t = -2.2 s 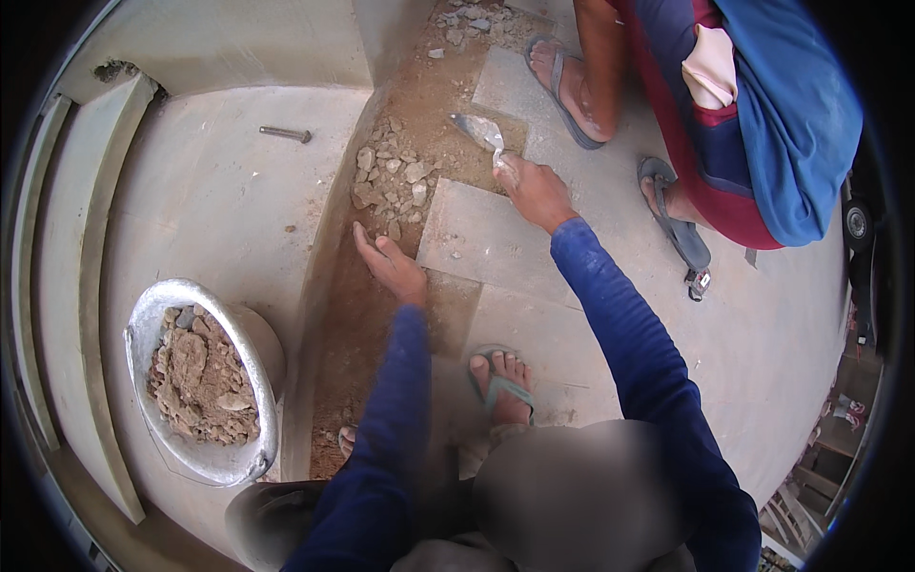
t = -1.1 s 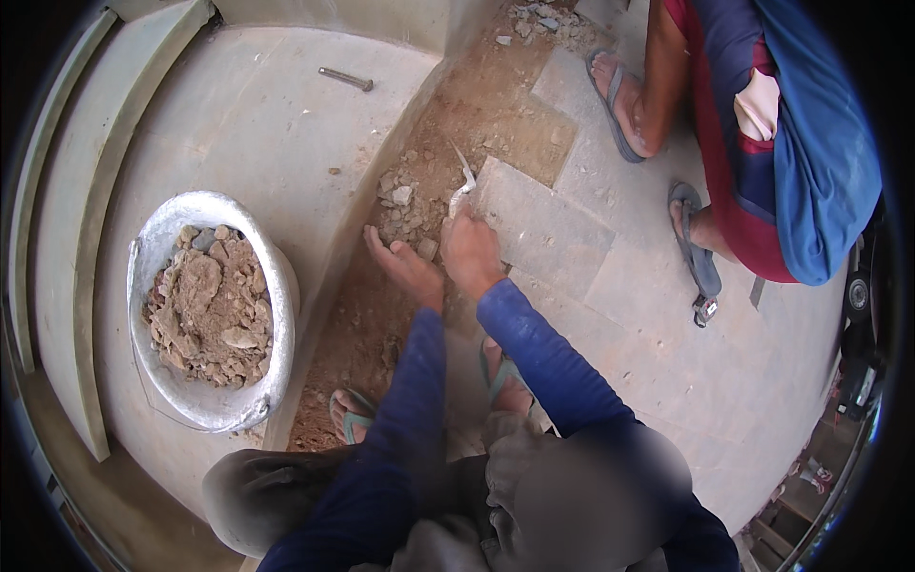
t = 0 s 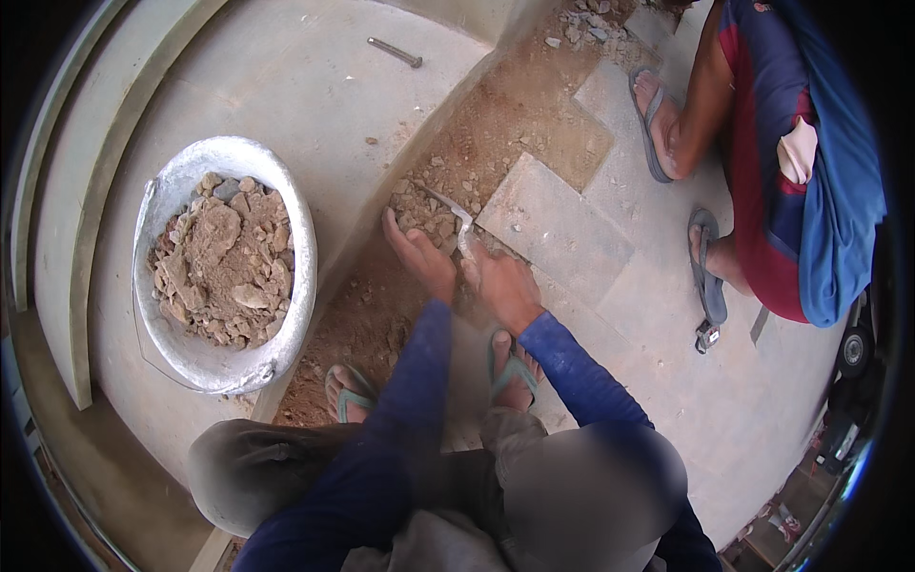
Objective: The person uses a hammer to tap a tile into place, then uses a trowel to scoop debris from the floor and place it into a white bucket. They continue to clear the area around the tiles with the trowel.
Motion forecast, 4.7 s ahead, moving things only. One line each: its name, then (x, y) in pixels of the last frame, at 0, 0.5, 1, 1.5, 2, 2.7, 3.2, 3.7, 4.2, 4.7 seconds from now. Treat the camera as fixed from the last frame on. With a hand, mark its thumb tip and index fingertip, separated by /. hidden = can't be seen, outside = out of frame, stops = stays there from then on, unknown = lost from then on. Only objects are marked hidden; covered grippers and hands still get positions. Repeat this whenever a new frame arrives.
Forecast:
metal trowel with wooden handle: (465, 222) (469, 252) (463, 259) (324, 213) (504, 137) (457, 215) (453, 241) (458, 253) (252, 167) (587, 78)
clump of brown rubble: (426, 217) (426, 221) (437, 228) (239, 172) hidden hidden hidden hidden hidden hidden
left hand: (408, 227)/(389, 210) (404, 229)/(393, 207) (407, 217)/(410, 207) (174, 196)/(187, 154) (290, 204)/(297, 149) (409, 226)/(388, 210) (396, 222)/(389, 202) (417, 198)/(417, 188) (111, 204)/(106, 184) (450, 196)/(429, 173)
right hand: (467, 262)/(477, 244) (469, 288)/(475, 267) (464, 288)/(467, 275) (346, 323)/(356, 244) (484, 230)/(514, 176) (453, 266)/(466, 232) (460, 279)/(463, 253) (468, 284)/(462, 274) (304, 296)/(318, 211) (552, 105)/(580, 99)

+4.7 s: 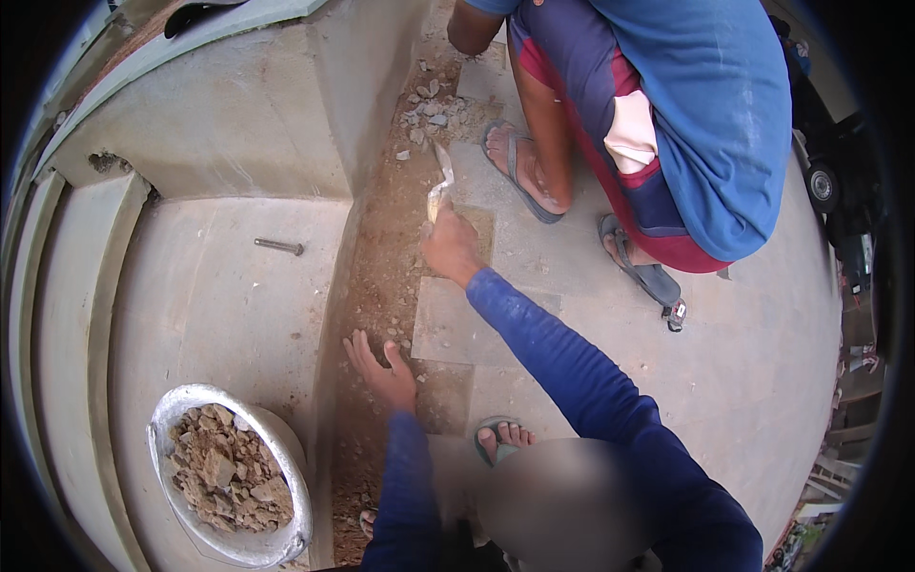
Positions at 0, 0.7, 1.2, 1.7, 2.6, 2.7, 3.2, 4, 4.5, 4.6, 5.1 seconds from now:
metal trowel with wooden handle: (446, 180) (427, 149) (435, 159) (419, 147) (431, 177) (424, 221) (440, 137) (424, 283) (408, 342) (414, 333) (412, 343)
clump of gray tile fragments: (426, 112) (394, 151) (394, 176) (396, 146) (399, 175) (391, 207) (397, 288) (379, 296) (370, 333) (369, 344) (379, 348)
left hand: (386, 344)/(360, 331) (390, 355)/(357, 347) (392, 354)/(356, 348) (394, 350)/(359, 344) (391, 350)/(357, 345) (391, 351)/(357, 345) (390, 349)/(357, 342) (379, 352)/(349, 344) (371, 358)/(345, 348) (369, 363)/(343, 353) (368, 365)/(343, 353)
right hand: (428, 224)/(450, 201) (434, 174)/(442, 156) (437, 189)/(446, 179) (406, 175)/(414, 168) (427, 208)/(433, 192) (430, 260)/(432, 237) (432, 174)/(441, 164) (437, 318)/(441, 291) (422, 379)/(420, 348) (428, 372)/(427, 341) (427, 377)/(422, 349)

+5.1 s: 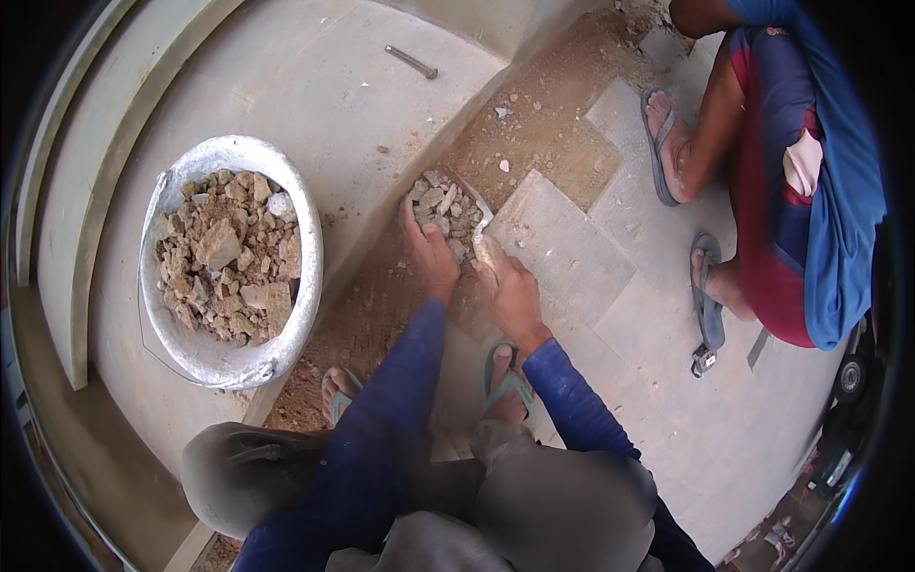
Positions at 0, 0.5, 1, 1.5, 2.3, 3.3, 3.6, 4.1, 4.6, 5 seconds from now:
metal trowel with wooden handle: (483, 222) (469, 238) (511, 210) (305, 196) (453, 245) (473, 283) (444, 284) (436, 250) (520, 272) (521, 284)
clump of gray tile fragments: (445, 210) (443, 217) (469, 165) hidden hidden hidden hidden hidden hidden hidden
left hand: (429, 219)/(407, 196) (424, 207)/(412, 192) (428, 155)/(410, 137) (120, 289)/(116, 263) (393, 257)/(384, 238) (402, 261)/(406, 233) (395, 250)/(406, 227) (290, 178)/(324, 131) (391, 210)/(405, 181) (470, 294)/(456, 279)
right hand: (480, 262)/(489, 234) (482, 268)/(476, 254) (518, 269)/(514, 232) (350, 265)/(332, 232) (457, 296)/(462, 264) (482, 323)/(483, 302) (460, 319)/(456, 302) (465, 335)/(458, 283) (533, 321)/(541, 293) (533, 326)/(540, 309)

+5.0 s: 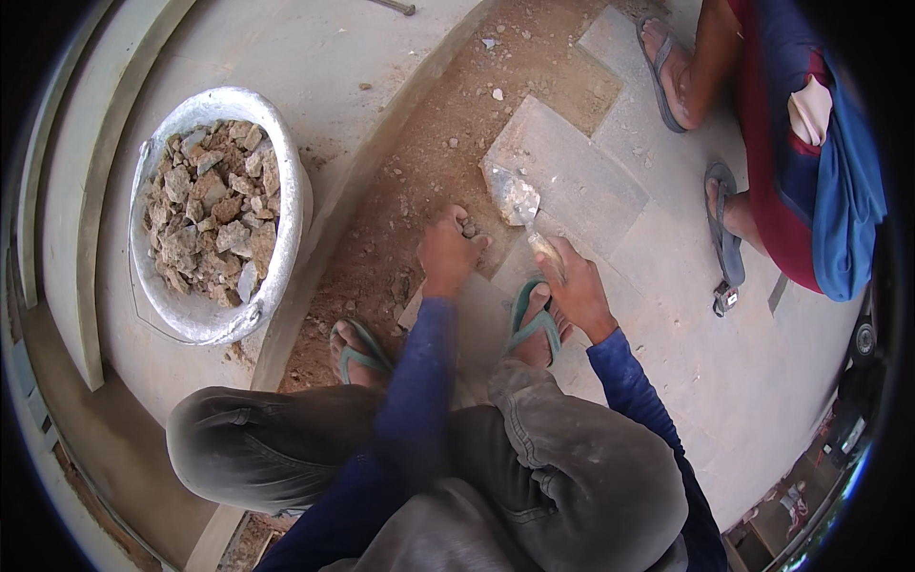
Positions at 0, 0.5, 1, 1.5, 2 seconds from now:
metal trowel with wooden handle: (525, 217) (548, 210) (357, 32) (299, 27) (299, 27)
small stone chunk: (467, 227) (409, 149) hidden hidden hidden
left hand: (473, 233)/(457, 220) (419, 162)/(389, 146) (240, 212)/(173, 190) (44, 336)/(54, 305) (200, 507)/(215, 482)
right hand: (540, 259)/(547, 243) (568, 257)/(565, 249) (383, 69)/(389, 42) (303, 10)/outside (157, 332)/(186, 314)

